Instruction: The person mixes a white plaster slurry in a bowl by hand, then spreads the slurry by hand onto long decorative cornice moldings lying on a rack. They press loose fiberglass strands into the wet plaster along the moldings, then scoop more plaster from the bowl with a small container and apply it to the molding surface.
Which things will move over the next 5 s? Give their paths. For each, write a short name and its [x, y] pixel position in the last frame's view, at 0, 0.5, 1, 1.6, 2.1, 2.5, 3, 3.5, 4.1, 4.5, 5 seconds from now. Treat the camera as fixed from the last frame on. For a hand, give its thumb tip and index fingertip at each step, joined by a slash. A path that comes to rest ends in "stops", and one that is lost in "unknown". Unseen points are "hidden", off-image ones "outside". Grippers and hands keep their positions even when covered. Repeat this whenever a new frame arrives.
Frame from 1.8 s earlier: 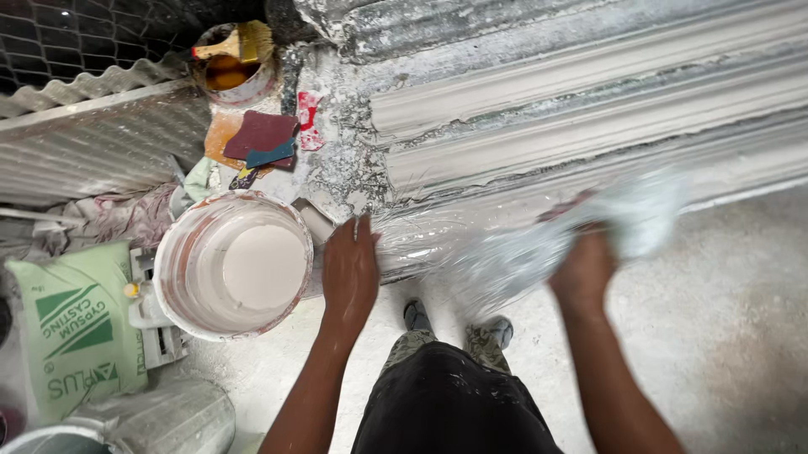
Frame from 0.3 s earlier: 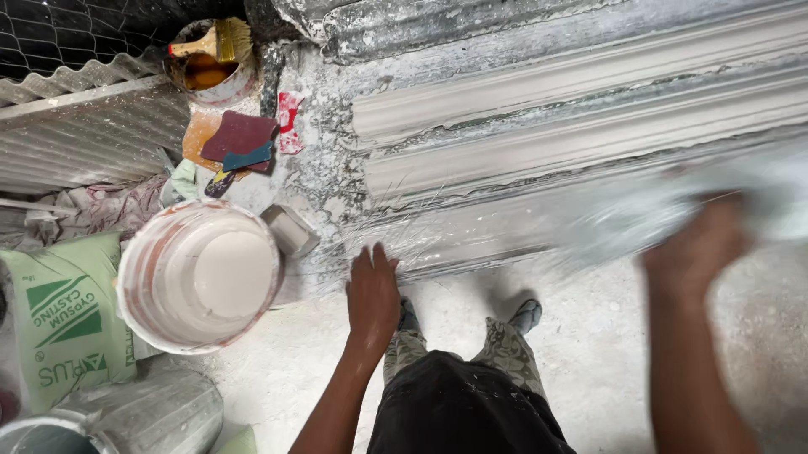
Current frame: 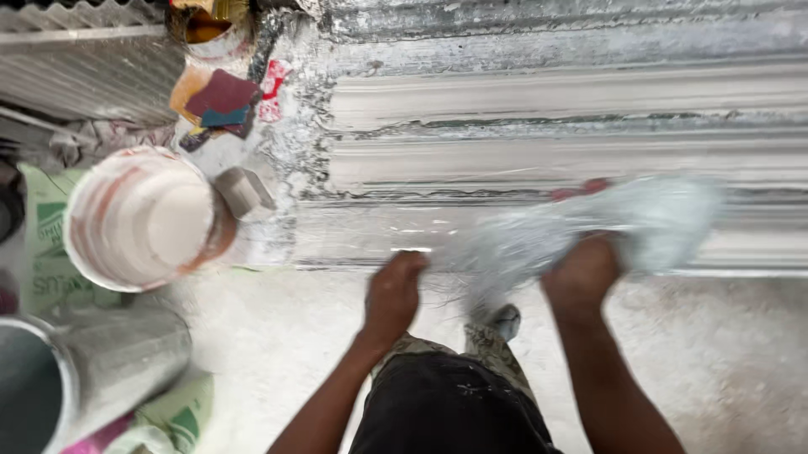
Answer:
bundle of white fiberglass strands: [593, 227] [633, 236] [735, 224] outside outside outside outside outside outside outside outside
left hand: [420, 266]/[423, 262] [502, 265]/[498, 259] [459, 249]/[441, 232] [480, 248]/[459, 220] [561, 254]/[560, 253] [727, 284]/[723, 267] [691, 245]/[666, 222] [634, 256]/[604, 236] [654, 262]/[625, 245] [801, 267]/outside outside
right hand: [612, 210]/[605, 187] [644, 207]/[638, 192] [757, 197]/[755, 184] outside outside outside/[800, 198] outside outside outside outside outside

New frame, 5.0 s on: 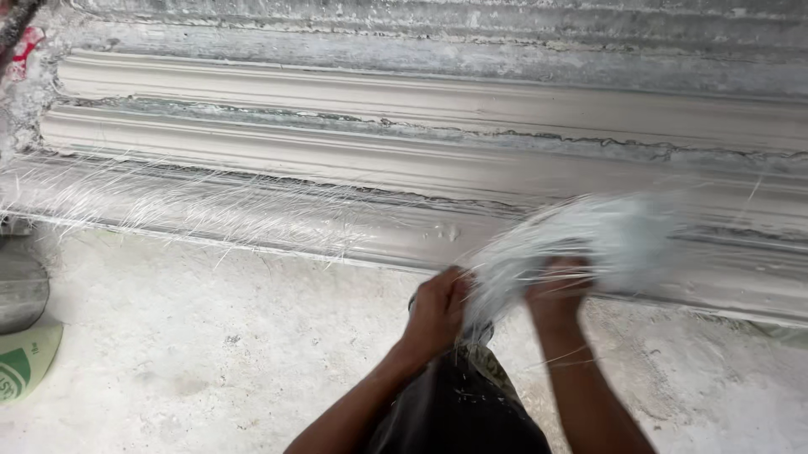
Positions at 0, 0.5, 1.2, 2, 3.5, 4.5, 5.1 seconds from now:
bundle of white fiberglass strands: [574, 242] [595, 253] [649, 284] outside outside outside outside
left hand: [462, 281]/[467, 281] [463, 279]/[461, 260] [508, 305]/[525, 295] [546, 271]/[553, 266] [658, 290]/[639, 261] [753, 300]/[750, 302] outside
right hand: [600, 253]/[569, 221] [623, 259]/[594, 222] [675, 304]/[653, 258] outside outside outside outside

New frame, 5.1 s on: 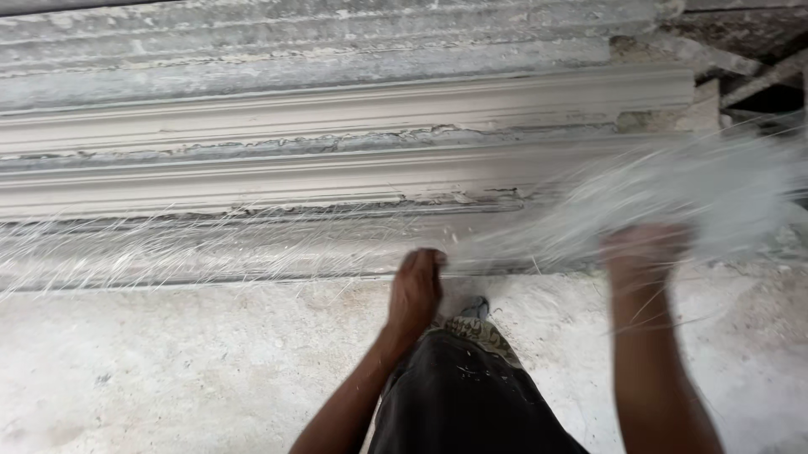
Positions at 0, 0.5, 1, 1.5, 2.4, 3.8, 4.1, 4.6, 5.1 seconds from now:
bundle of white fiberglass strands: [669, 195] [620, 255] [602, 247] [803, 200] [715, 220] outside outside outside outside
left hand: [434, 261]/[440, 260] [498, 277]/[499, 283] [526, 282]/[527, 272] [497, 248]/[479, 233] [652, 268]/[651, 270] [733, 246]/[736, 245] [694, 240]/[685, 242] [623, 248]/[607, 242] [727, 256]/[715, 266]
right hand: [633, 214]/[648, 203] [591, 247]/[602, 242] [593, 258]/[599, 260] [752, 206]/[760, 210] [675, 227]/[687, 218] [783, 229]/[787, 222] outside outside outside

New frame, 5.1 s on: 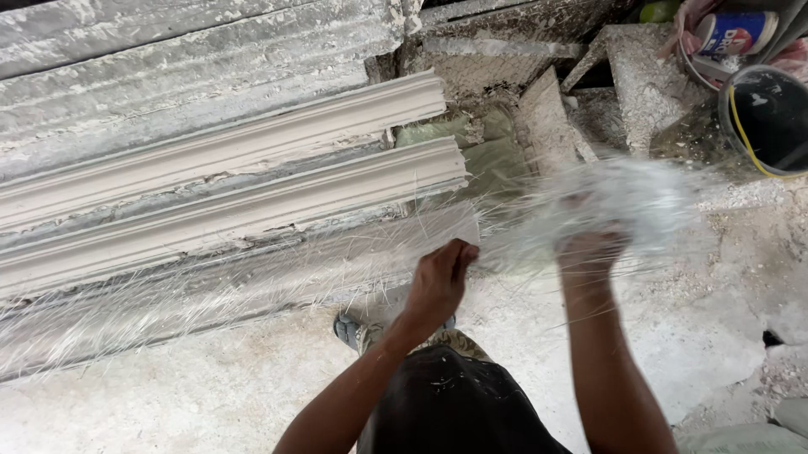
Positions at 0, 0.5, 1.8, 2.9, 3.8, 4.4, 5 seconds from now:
bundle of white fiberglass strands: [606, 212] [683, 209] [363, 230] [85, 224] outside outside outside
left hand: [475, 255]/[472, 265] [444, 237]/[418, 210] [235, 300]/[214, 274] outside outside outside outside
right hand: [584, 202]/[590, 194] [657, 203]/[661, 196] [352, 218]/[334, 216] [78, 209]/[64, 203] outside outside outside

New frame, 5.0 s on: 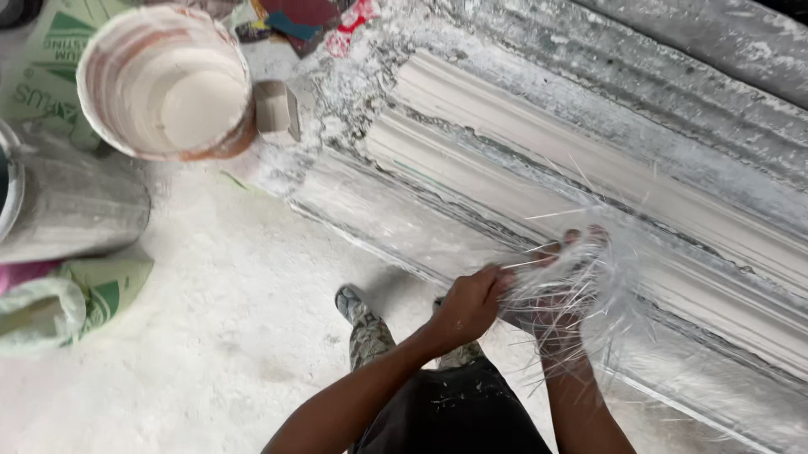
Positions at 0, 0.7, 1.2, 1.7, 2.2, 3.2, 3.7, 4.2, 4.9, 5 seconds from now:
bundle of white fiberglass strands: [581, 277] [498, 258] [618, 256] [351, 128] outside hidden hidden hidden hidden hidden
left hand: [501, 275]/[501, 279] [419, 252]/[431, 249] [298, 175]/[298, 166] [178, 240]/[168, 229] outside outside outside outside outside/[12, 203] [43, 241]/[77, 227]
right hand: [609, 263]/[597, 233] [556, 247]/[535, 216] [630, 231]/[636, 208] [346, 102]/[334, 97] outside outside outside outside outside/[15, 171] outside/[36, 184]

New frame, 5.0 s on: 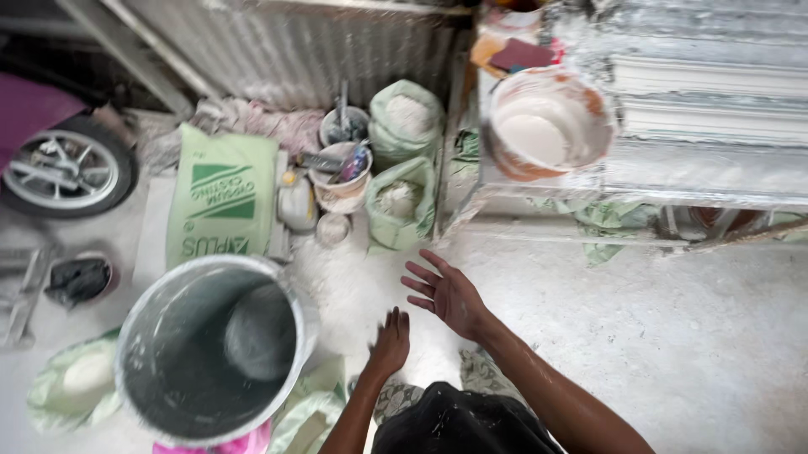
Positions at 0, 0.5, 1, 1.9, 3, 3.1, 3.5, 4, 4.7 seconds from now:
small rectangular scoop container: hidden hidden [559, 145] [629, 71] [512, 134] [508, 140] [507, 148] [539, 119] [642, 130]
left hand: [408, 313]/[400, 301] [678, 233]/[662, 205] [547, 153]/[535, 161] [607, 96]/[587, 92] [502, 149]/[485, 124] [497, 162]/[486, 137] [508, 167]/[469, 153] [522, 141]/[505, 132] [612, 147]/[595, 135]
right hand: [447, 264]/[423, 254] [642, 275]/[635, 263] [723, 261]/[707, 256] [716, 161]/[698, 158] [627, 147]/[613, 141] [630, 149]/[615, 145] [636, 163]/[623, 160] [654, 162]/[640, 159] [725, 202]/[710, 198]

